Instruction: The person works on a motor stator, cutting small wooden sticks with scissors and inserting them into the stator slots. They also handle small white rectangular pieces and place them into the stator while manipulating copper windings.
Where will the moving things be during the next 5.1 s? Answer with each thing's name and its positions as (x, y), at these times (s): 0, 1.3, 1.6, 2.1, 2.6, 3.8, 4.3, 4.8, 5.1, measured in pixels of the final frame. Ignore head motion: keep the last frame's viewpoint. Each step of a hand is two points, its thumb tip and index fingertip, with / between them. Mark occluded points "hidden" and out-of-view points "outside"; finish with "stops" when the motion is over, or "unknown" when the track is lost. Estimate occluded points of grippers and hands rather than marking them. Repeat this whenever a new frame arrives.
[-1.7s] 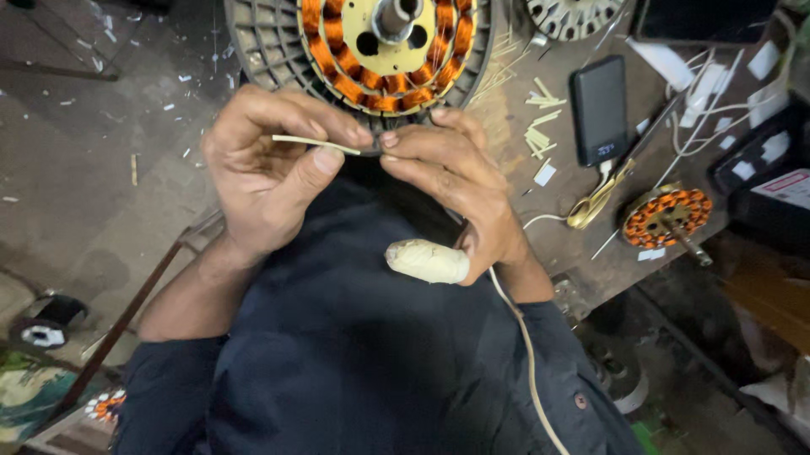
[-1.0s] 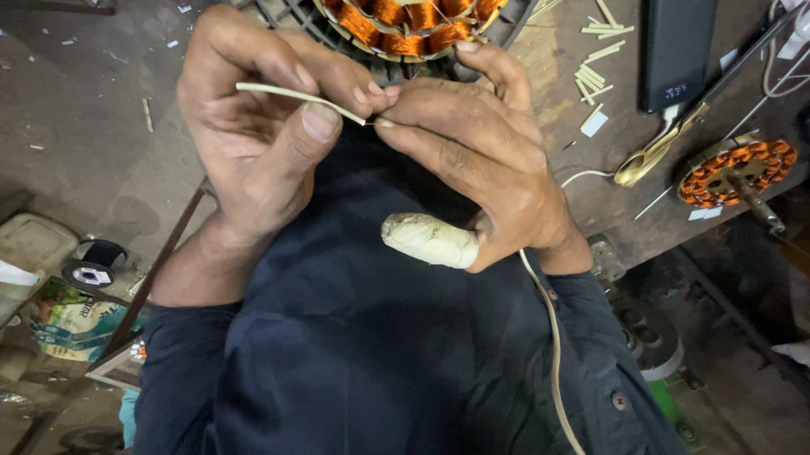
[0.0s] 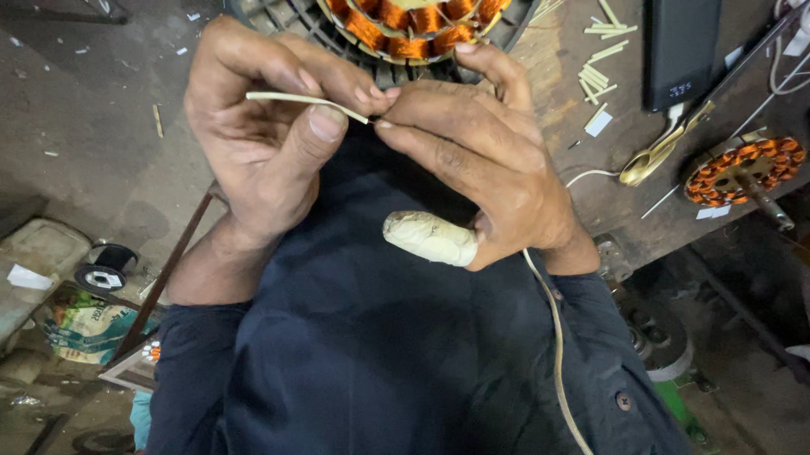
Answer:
large copper-wound stator with shaft: (411, 15) (420, 22) (421, 22) (420, 23) (414, 28) (427, 28) outside stops
thin cream sleeve stick: (309, 100) (313, 92) (316, 93) (307, 79) (333, 63) (366, 111) (354, 104) (376, 100) (397, 96)
left hand: (333, 106)/(297, 82) (340, 97)/(297, 73) (342, 100)/(300, 74) (334, 87)/(300, 68) (348, 86)/(309, 56) (390, 123)/(320, 89) (385, 110)/(307, 77) (404, 97)/(338, 77) (421, 96)/(379, 83)
right hand: (388, 228)/(384, 132) (392, 227)/(389, 133) (393, 224)/(393, 134) (398, 229)/(396, 138) (402, 226)/(402, 141) (404, 221)/(408, 135) (405, 199)/(409, 105) (402, 188)/(417, 91) (408, 187)/(428, 90)

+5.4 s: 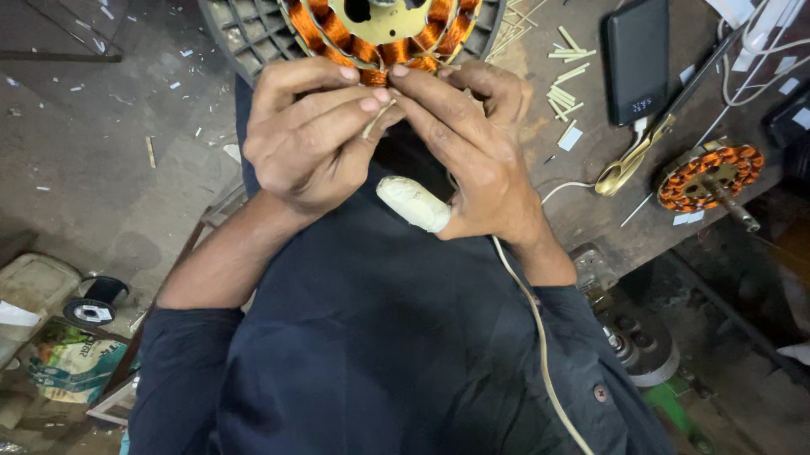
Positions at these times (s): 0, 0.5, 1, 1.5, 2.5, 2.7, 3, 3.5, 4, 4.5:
large copper-wound stator with shaft: (382, 23) (380, 16) (391, 22) (395, 11) outside outside outside outside outside outside
thin cream sleeve stick: (377, 119) (382, 117) (400, 106) hidden hidden hidden hidden hidden hidden hidden
left hand: (403, 107)/(376, 103) (395, 130)/(371, 111) (401, 134)/(403, 114) (434, 130)/(430, 116) (319, 91)/(276, 45) (346, 105)/(343, 45) (356, 102)/(364, 66) (359, 82)/(350, 71) (362, 79)/(357, 50) (349, 75)/(359, 48)
right hand: (383, 186)/(397, 94) (396, 186)/(408, 95) (398, 197)/(398, 116) (396, 178)/(408, 97) (382, 160)/(382, 78) (382, 200)/(375, 124) (393, 213)/(394, 128) (373, 205)/(398, 74) (391, 219)/(413, 67) (390, 225)/(410, 71)

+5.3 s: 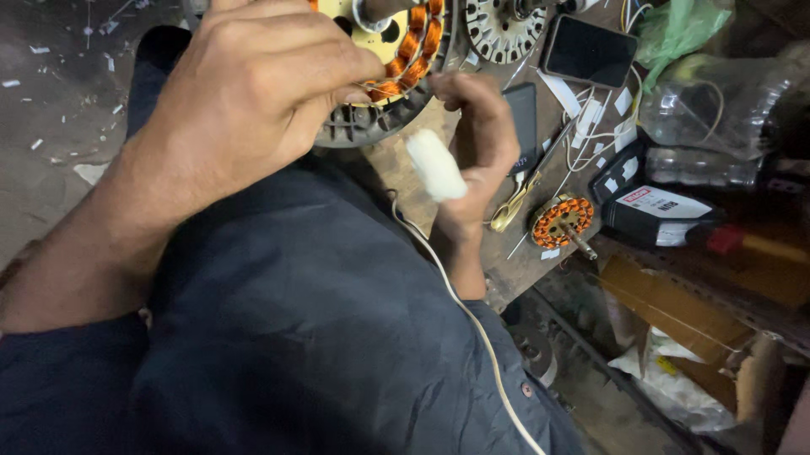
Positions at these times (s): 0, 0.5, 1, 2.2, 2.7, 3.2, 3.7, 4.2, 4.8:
large copper-wound stator with shaft: (373, 30) (354, 18) (374, 40) (364, 39) (379, 39) (371, 27) (373, 29) (378, 26) outside
left hand: (341, 79)/(361, 76) (349, 117)/(353, 62) (331, 146)/(325, 103) (335, 168)/(329, 88) (361, 155)/(341, 89) (356, 139)/(336, 79) (362, 134)/(347, 78) (369, 130)/(355, 73) (444, 261)/(472, 261)
right hand: (405, 145)/(447, 79) (398, 148)/(420, 94) (403, 150)/(423, 110) (575, 153)/(586, 147) (583, 157)/(597, 144) (571, 151)/(598, 133) (565, 156)/(564, 140) (567, 154)/(562, 140) (643, 217)/(659, 204)

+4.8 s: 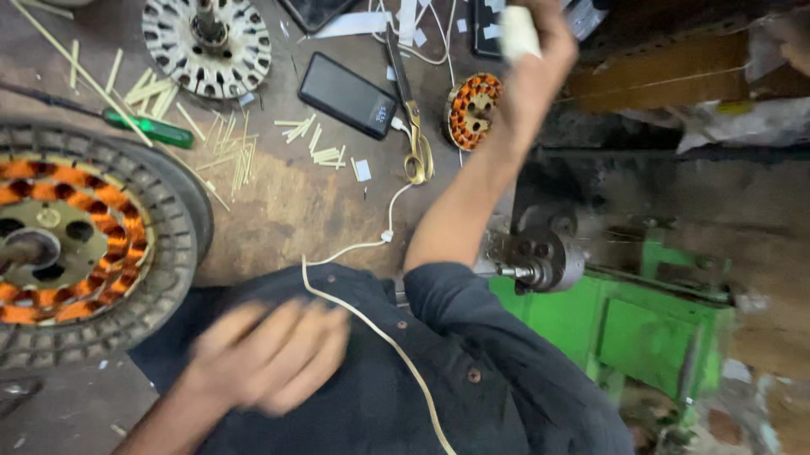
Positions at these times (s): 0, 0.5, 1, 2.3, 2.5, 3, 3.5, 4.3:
left hand: (316, 317)/(328, 303) outside outside outside outside outside (455, 56)/(472, 28) (132, 360)/(102, 362)
right hand: (523, 27)/outside (665, 155)/(704, 93) (657, 122)/(690, 71) (641, 113)/(670, 51) (643, 111)/(680, 44) (642, 100)/(662, 38) (633, 120)/(673, 26) (167, 347)/(139, 328)

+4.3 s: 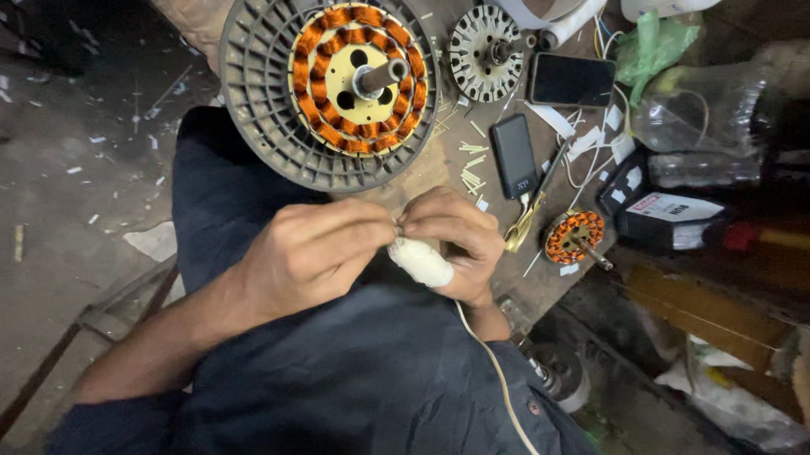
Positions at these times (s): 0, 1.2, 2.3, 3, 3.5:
large copper-wound stator with shaft: (358, 81) (354, 96) (372, 105) (357, 120) (357, 136)
small white rectangular paper piece: (399, 227) (330, 139) (305, 173) (303, 173) (314, 142)
left hand: (381, 244)/(389, 230) (314, 142)/(321, 133) (299, 182)/(293, 157) (301, 185)/(293, 157) (305, 140)/(303, 132)
right hand: (398, 257)/(408, 229) (422, 132)/(434, 99) (391, 134)/(373, 96) (381, 131)/(375, 68) (379, 142)/(377, 82)

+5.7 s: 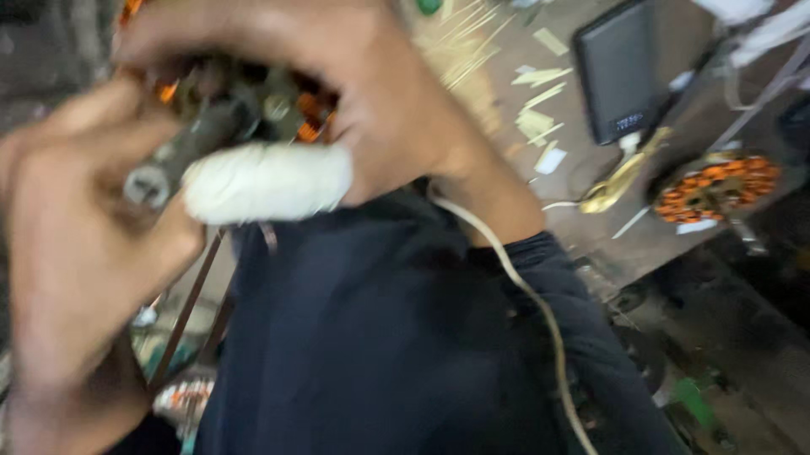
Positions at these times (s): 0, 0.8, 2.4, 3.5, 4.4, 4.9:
large copper-wound stator with shaft: (240, 88) (267, 70) hidden hidden hidden outside
grey plastic wire spool: hidden (332, 66) outside stops
small white paper piece with green print: hidden hidden hidden hidden outside (561, 204)
left hand: (216, 195)/(206, 136) (308, 147)/(308, 106) (379, 188)/(372, 141) (658, 124)/(667, 116) outside (504, 226)/(565, 234)
right hand: (260, 189)/(203, 54) (337, 120)/(319, 24) (518, 200)/(541, 210) unknown

